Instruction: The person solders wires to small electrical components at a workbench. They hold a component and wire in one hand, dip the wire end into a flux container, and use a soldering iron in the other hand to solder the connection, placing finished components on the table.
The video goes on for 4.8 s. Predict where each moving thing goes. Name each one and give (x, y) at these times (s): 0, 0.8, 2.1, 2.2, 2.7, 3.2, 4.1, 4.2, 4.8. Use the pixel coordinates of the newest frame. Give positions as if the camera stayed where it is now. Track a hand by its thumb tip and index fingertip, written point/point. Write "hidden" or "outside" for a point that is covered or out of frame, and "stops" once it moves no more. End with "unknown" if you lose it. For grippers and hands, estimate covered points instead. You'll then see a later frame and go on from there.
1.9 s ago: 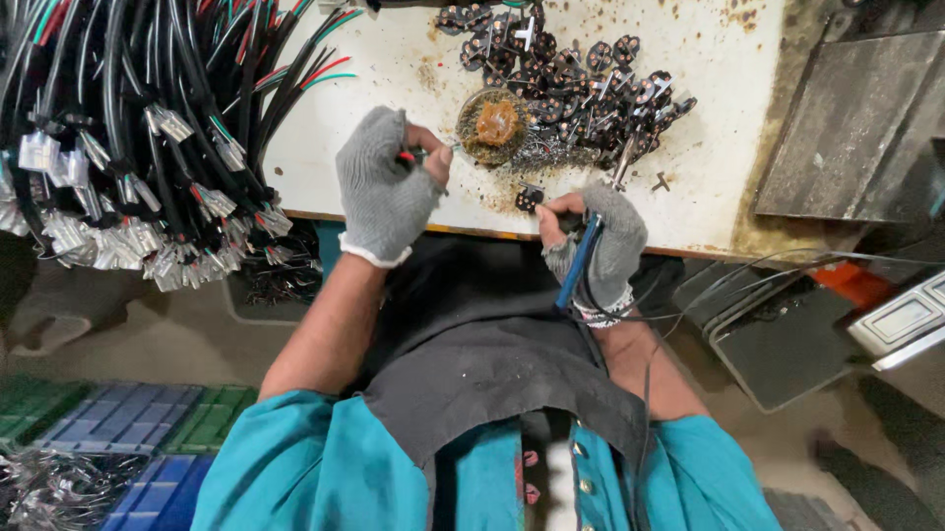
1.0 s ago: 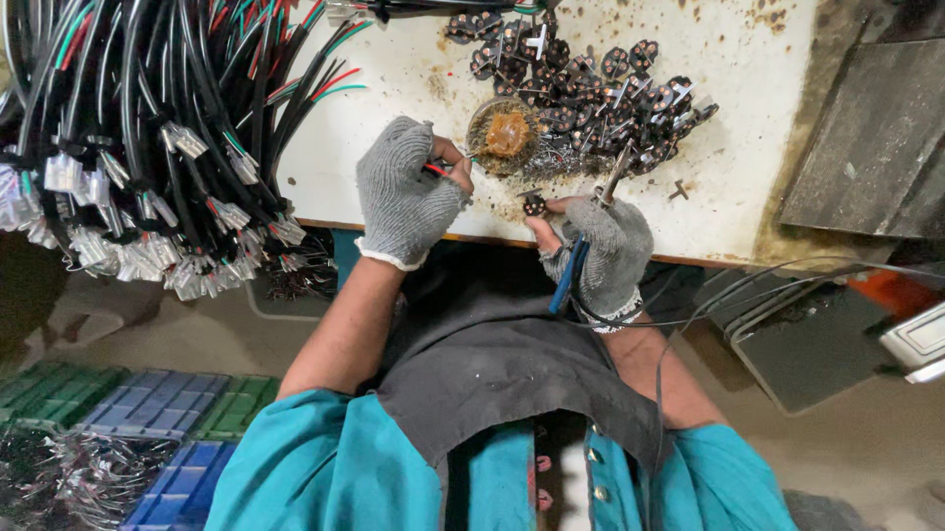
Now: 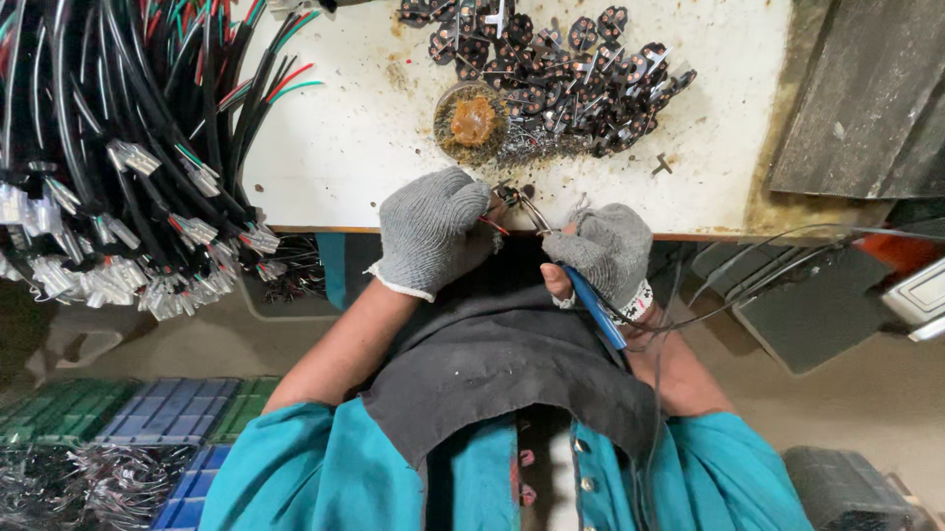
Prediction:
blue-handled soldering iron: (570, 271) (565, 266) (552, 267) (563, 271) (547, 266) (551, 268) (563, 208) (561, 211) (559, 254)
right hand: (541, 264)/(550, 247) (544, 260)/(538, 240) (530, 256)/(546, 275) (540, 257)/(539, 256) (536, 263)/(533, 262) (537, 263)/(537, 255) (523, 200)/(522, 190) (523, 201)/(513, 191) (509, 228)/(507, 221)

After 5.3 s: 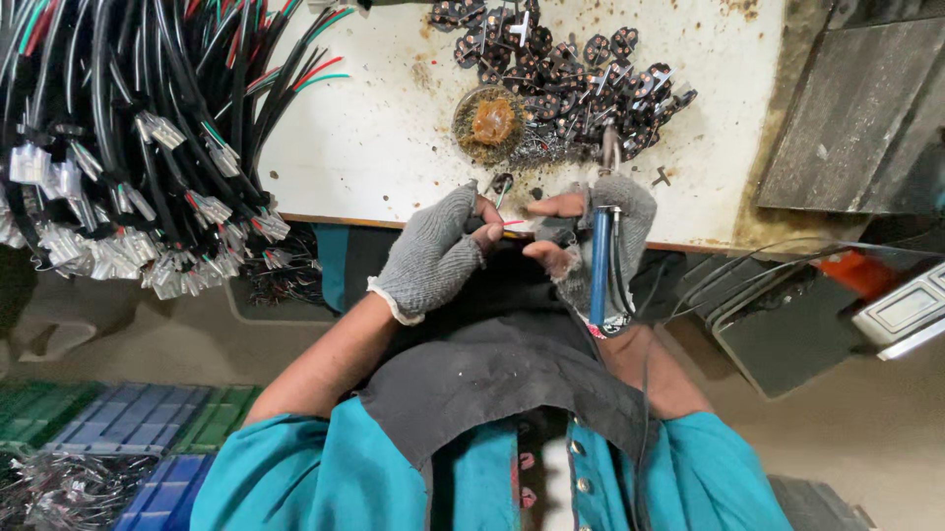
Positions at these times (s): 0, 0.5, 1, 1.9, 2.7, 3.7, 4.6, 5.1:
blue-handled soldering iron: (604, 229) (590, 236) (592, 249) (584, 213) (582, 218) (554, 230) (552, 234) (567, 264)
black cable with red and green wires: (484, 221) (492, 227) (486, 234) (419, 149) (408, 160) (479, 211) stops
small round black component: (502, 183) (503, 185) (485, 181) (415, 88) (400, 100) (509, 209) (504, 209) (501, 206)
left hand: (499, 230)/(490, 230) (499, 235)/(491, 231) (513, 247)/(497, 244) (450, 151)/(435, 155) (451, 157)/(434, 167) (492, 229)/(478, 222) (494, 219)/(482, 212) (496, 211)/(479, 212)
right hand: (521, 237)/(542, 209) (515, 235)/(537, 232) (527, 240)/(576, 219) (535, 191)/(546, 192) (530, 198)/(541, 195) (513, 219)/(514, 192) (508, 229)/(520, 207) (528, 277)/(537, 225)

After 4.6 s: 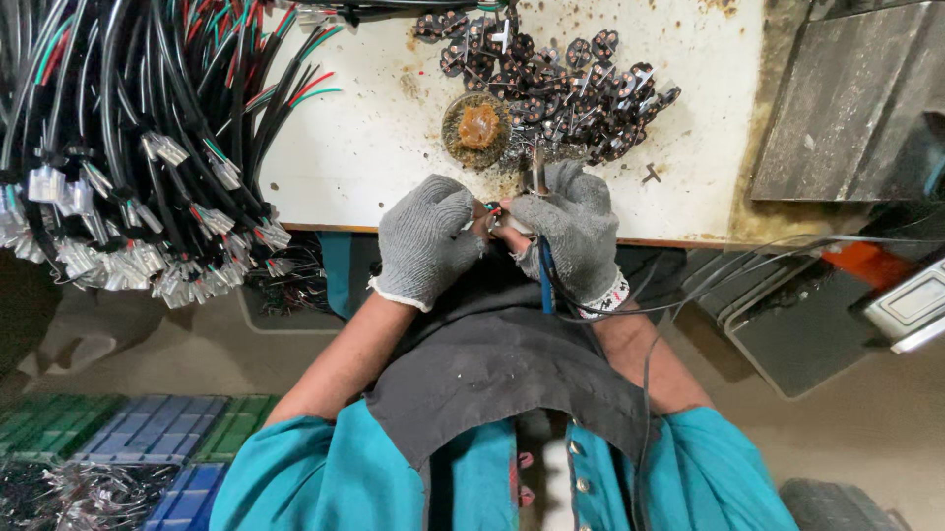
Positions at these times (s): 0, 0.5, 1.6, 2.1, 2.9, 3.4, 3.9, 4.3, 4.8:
blue-handled soldering iron: (542, 233) (557, 263) (543, 274) (552, 274) (549, 276) (635, 194) (616, 149) (579, 224) (560, 223)
small round black component: hidden hidden hidden hidden hidden hidden (584, 139) (524, 199) (524, 198)
right hand: (499, 230)/(509, 208) (519, 276)/(526, 225) (519, 265)/(513, 245) (531, 268)/(526, 250) (527, 265)/(522, 250) (630, 186)/(650, 141) (566, 124)/(601, 115) (539, 201)/(547, 196) (532, 215)/(530, 207)

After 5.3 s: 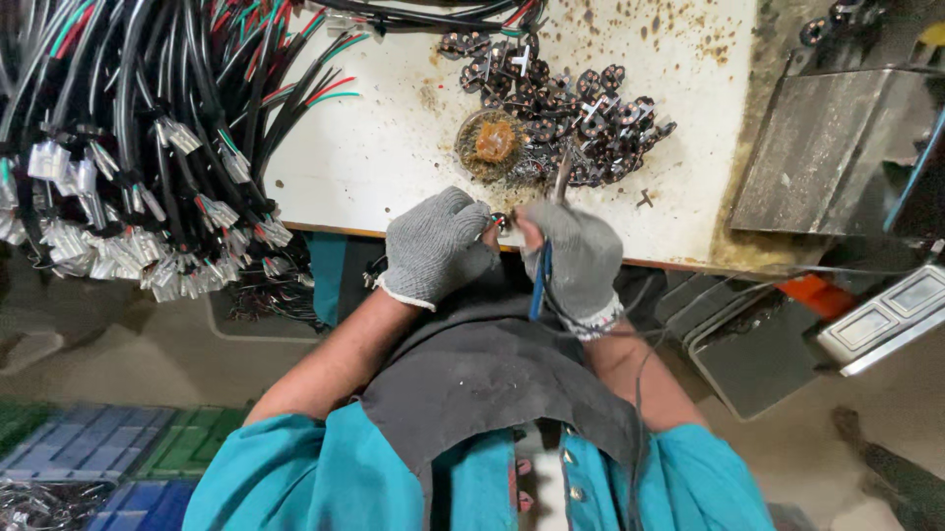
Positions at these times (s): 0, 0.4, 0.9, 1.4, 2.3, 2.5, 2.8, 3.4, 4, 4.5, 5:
blue-handled soldering iron: (549, 237) (535, 252) (550, 250) (553, 258) (567, 254) (548, 247) (547, 243) (551, 245) (649, 278) (603, 279) (598, 282)
black cable with red and green wires: (489, 226) (490, 227) (493, 218) (490, 223) (424, 32) (359, 3) (423, 19) stops
small round black component: (499, 220) (501, 220) (503, 218) (508, 222) outside outside (555, 3) stops
black cable with red and green wires: hidden hidden hidden hidden hidden hidden hidden (199, 61) (494, 269) (502, 274) (500, 275)
left hand: (494, 224)/(481, 224) (494, 226)/(479, 228) (494, 231)/(484, 224) (496, 233)/(485, 229) (482, 72)/(472, 49) (598, 102)/(614, 62) (465, 208)/(461, 188) (221, 84)/(191, 69) (444, 290)/(434, 276) (512, 282)/(500, 270) (507, 281)/(509, 272)
right hand: (521, 214)/(525, 206) (521, 231)/(512, 226) (522, 226)/(523, 225) (505, 251)/(525, 238) (543, 239)/(543, 215) (535, 242)/(532, 222) (528, 240)/(526, 224) (513, 231)/(523, 213) (572, 273)/(592, 247) (532, 272)/(538, 263) (527, 273)/(535, 270)

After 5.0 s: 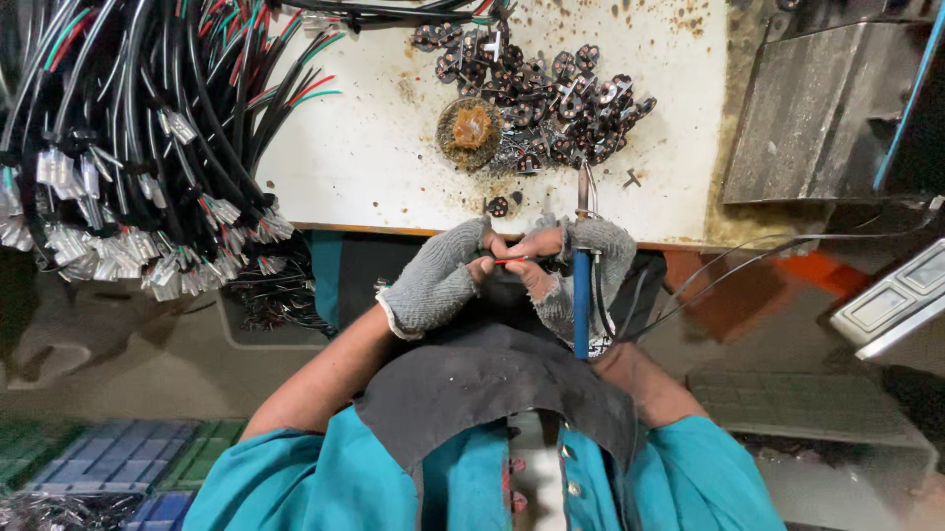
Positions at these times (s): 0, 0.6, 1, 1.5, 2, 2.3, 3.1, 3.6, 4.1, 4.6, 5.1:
blue-handled soldering iron: (582, 260) (581, 236) (574, 236) (574, 238) (578, 236) (579, 234) (570, 235) (568, 234) (570, 221) (543, 225) (538, 225)
black cable with red and green wires: (484, 260) (493, 262) (474, 234) (477, 234) (472, 229) (474, 232) (475, 250) (472, 240) (415, 184) (420, 146) (432, 197)
left hand: (492, 265)/(495, 257) (495, 272)/(502, 254) (490, 247)/(478, 239) (489, 239)/(475, 234) (481, 229)/(469, 226) (481, 239)/(474, 238) (498, 264)/(483, 248) (493, 251)/(476, 238) (447, 191)/(429, 190) (447, 152)/(429, 152) (459, 199)/(440, 192)
right hand: (510, 255)/(517, 252) (520, 241)/(566, 200) (511, 251)/(540, 216) (510, 243)/(563, 207) (509, 244)/(524, 238) (512, 244)/(537, 227) (508, 256)/(523, 247) (511, 248)/(525, 243) (516, 213)/(534, 203) (500, 220)/(510, 197) (488, 226)/(508, 204)

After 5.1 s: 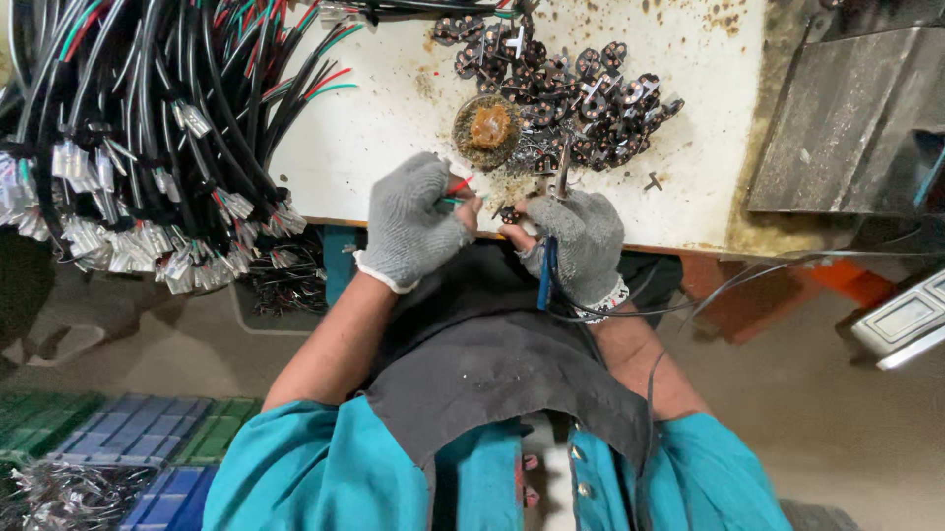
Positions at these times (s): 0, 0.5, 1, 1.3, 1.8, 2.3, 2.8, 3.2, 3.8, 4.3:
blue-handled soldering iron: (554, 229) (571, 267) (571, 283) (557, 286) (561, 290) (569, 284) (563, 288) (569, 286) (578, 230) (570, 223)
black cable with red and green wires: (447, 198) (487, 222) stops
left hand: (474, 201)/(455, 193) (502, 225)/(485, 221) (501, 221)/(485, 220) (500, 221)/(484, 219) (503, 227)/(483, 216) (504, 224)/(485, 216) (504, 228)/(486, 218) stops
right hand: (503, 228)/(524, 207) (540, 273)/(554, 230) (542, 270)/(545, 255) (531, 266)/(538, 275) (538, 272)/(534, 270) (549, 271)/(543, 251) (544, 266)/(531, 262) (543, 267)/(541, 251) (538, 236)/(563, 203) (521, 229)/(542, 198)

